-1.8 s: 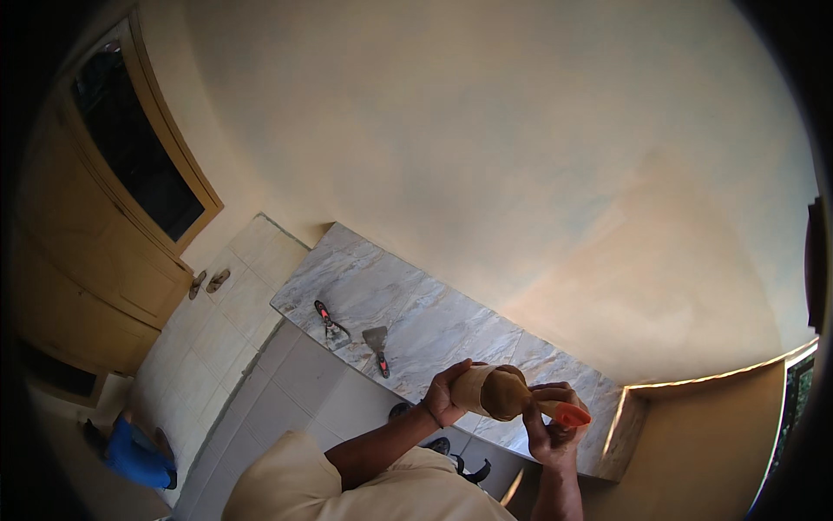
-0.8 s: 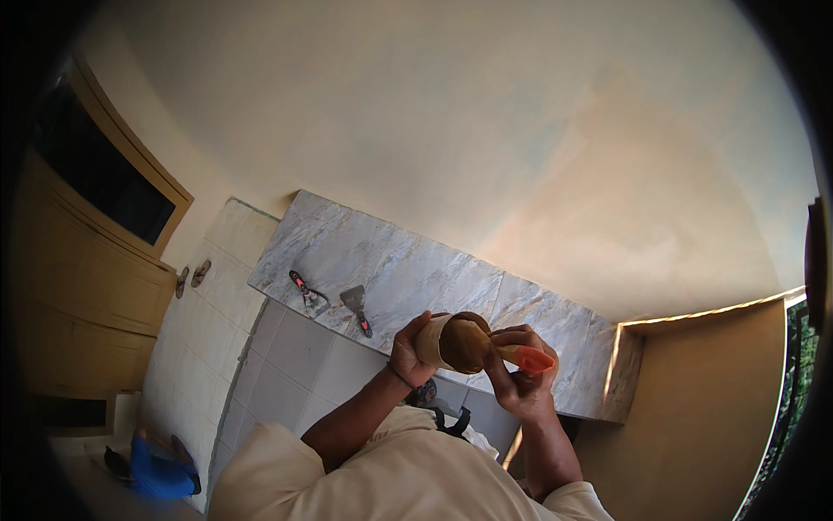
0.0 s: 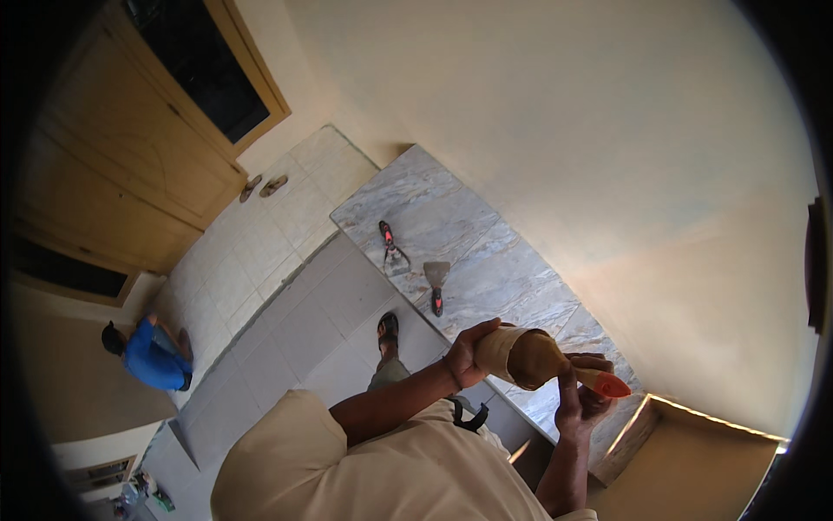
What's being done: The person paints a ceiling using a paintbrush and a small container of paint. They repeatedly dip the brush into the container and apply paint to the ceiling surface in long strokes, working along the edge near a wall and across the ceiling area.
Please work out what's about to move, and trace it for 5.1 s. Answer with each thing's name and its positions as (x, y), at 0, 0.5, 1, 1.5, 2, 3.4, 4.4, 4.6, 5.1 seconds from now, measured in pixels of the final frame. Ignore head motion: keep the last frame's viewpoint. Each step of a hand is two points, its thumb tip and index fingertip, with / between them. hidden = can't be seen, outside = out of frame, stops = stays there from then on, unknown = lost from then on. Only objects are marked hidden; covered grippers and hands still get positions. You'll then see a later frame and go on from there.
wooden paintbrush with orange tip: (575, 373) (533, 308) (547, 284) (608, 98) (608, 22) (731, 165) (742, 228) (747, 207) (755, 217)
small beige paint cup: (518, 357) (476, 298) (487, 267) (442, 218) (356, 205) (361, 216) (376, 216) (386, 218) (389, 209)
left hand: (497, 319)/(518, 329) (465, 261)/(486, 273) (472, 238)/(504, 247) (424, 184)/(460, 200) (345, 181)/(374, 189) (356, 197)/(386, 203) (380, 196)/(406, 204) (391, 199)/(416, 209) (392, 189)/(419, 198)
right hand: (563, 367)/(572, 363) (555, 309)/(556, 311) (568, 285)/(563, 285) (625, 114)/(630, 110) (608, 27)/(616, 29) (729, 167)/(736, 173) (739, 223)/(742, 226) (740, 200)/(745, 195) (755, 218)/(758, 222)

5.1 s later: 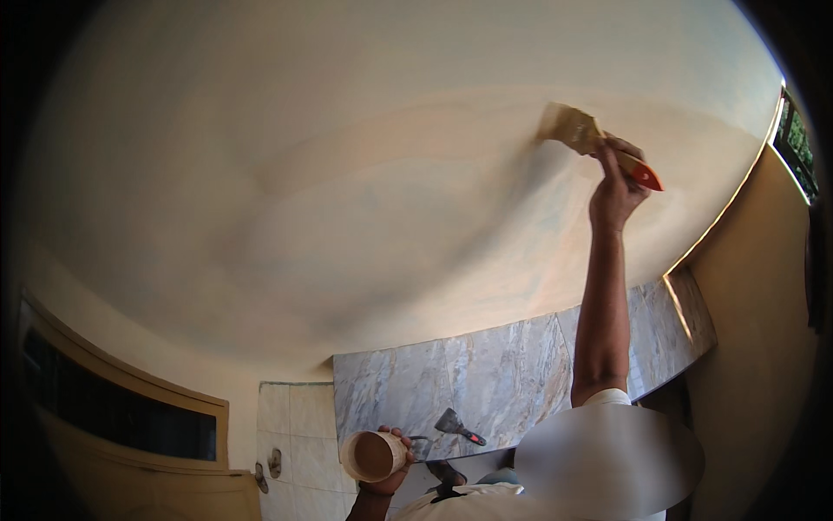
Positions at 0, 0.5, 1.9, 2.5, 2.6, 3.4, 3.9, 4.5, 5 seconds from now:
wooden paintbrush with orange tip: (599, 143) (353, 187) (293, 212) (365, 186) (393, 179) (303, 190) (569, 195) (311, 218) (191, 276)
small beige paint cup: (374, 456) (350, 465) (364, 489) (323, 485) (323, 484) outside (327, 513) (330, 470) (282, 469)
left hand: (359, 442)/(381, 429) (335, 453)/(356, 439) (340, 478)/(358, 465) (303, 475)/(316, 461) (303, 473)/(317, 459) (294, 517)/(303, 499) (314, 511)/(325, 491) (312, 455)/(329, 446) (267, 458)/(277, 447)
right hand: (600, 145)/(605, 143) (353, 199)/(343, 191) (287, 227)/(272, 222) (365, 186)/(368, 186) (393, 179)/(397, 179) (303, 197)/(312, 176) (579, 193)/(572, 194) (308, 217)/(295, 211) (195, 281)/(182, 279)

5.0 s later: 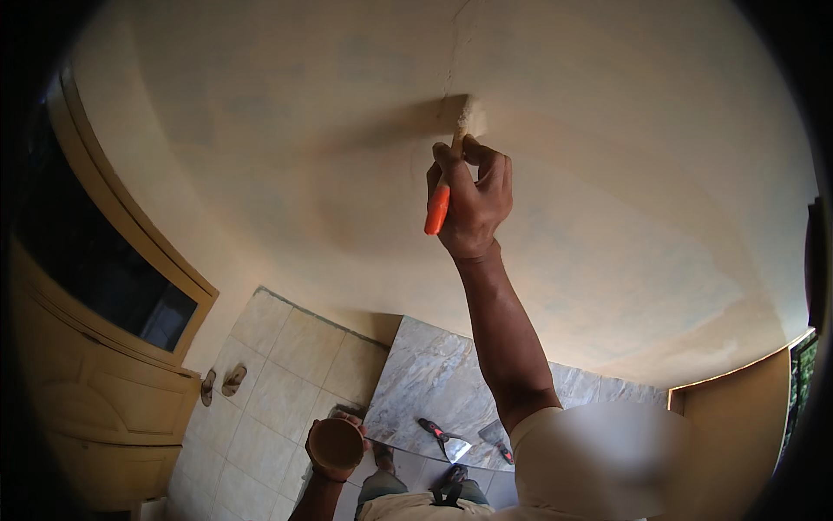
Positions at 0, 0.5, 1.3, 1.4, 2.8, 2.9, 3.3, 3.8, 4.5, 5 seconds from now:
wooden paintbrush with orange tip: (453, 156) (545, 182) (546, 162) (548, 182) (552, 187) (523, 181) (635, 221) (503, 143) (485, 134) (714, 243)
small beige paint cup: (336, 444) (338, 436) (327, 436) (325, 437) (327, 444) (327, 440) (330, 438) (322, 433) (322, 428) (332, 425)
left hand: (314, 422)/(341, 416) (315, 414)/(344, 406) (304, 412)/(334, 406) (301, 411)/(329, 406) (307, 425)/(334, 415) (306, 420)/(332, 412) (310, 412)/(338, 408) (304, 413)/(333, 405) (310, 411)/(334, 400) (323, 413)/(348, 403)
right hand: (443, 165)/(440, 148) (541, 183)/(544, 179) (543, 171)/(543, 161) (535, 190)/(536, 183) (542, 195)/(542, 197) (512, 186)/(517, 181) (631, 219)/(639, 219) (489, 145)/(495, 138) (481, 144)/(484, 136) (706, 233)/(711, 235)

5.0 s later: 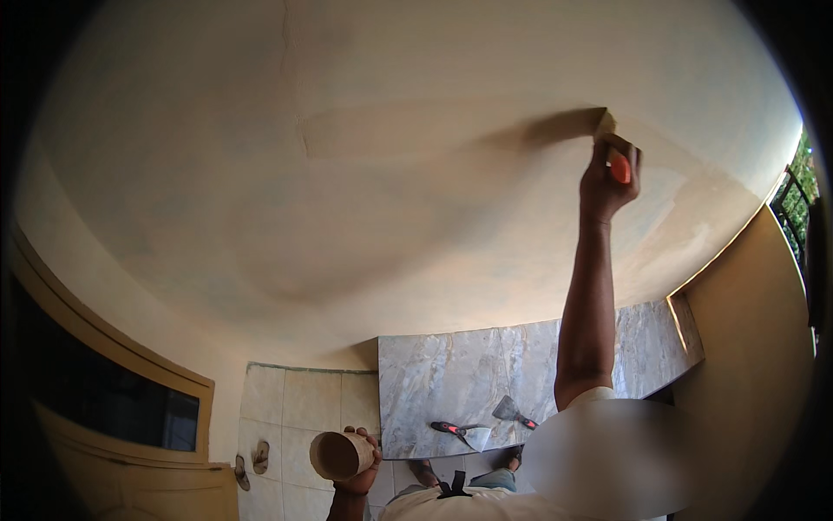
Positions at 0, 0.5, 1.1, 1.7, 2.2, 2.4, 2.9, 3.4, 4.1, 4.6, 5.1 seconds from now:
wooden paintbrush with orange tip: (612, 143) (506, 130) (312, 191) (656, 195) (625, 179) (676, 195) (609, 190) (699, 206) (707, 204) (703, 191) (643, 176)
small beige paint cup: (341, 455) (357, 460) (335, 465) (383, 452) (431, 431) (445, 429) (470, 429) (488, 425) (480, 433) (464, 441) (456, 446)
left hand: (329, 447)/(347, 430) (340, 449)/(359, 429) (318, 456)/(332, 437) (373, 438)/(393, 420) (424, 413)/(444, 399) (439, 414)/(459, 401) (463, 413)/(481, 398) (483, 410)/(501, 397) (473, 419)/(493, 405) (455, 425)/(476, 409) (445, 426)/(469, 411)
right hand: (599, 139)/(604, 137) (500, 133)/(509, 127) (310, 208)/(305, 200) (648, 193)/(653, 191) (621, 183)/(627, 183) (675, 195)/(679, 195) (602, 200)/(609, 200) (696, 202)/(700, 203) (698, 195)/(701, 195) (698, 186)/(700, 186) (633, 174)/(642, 172)

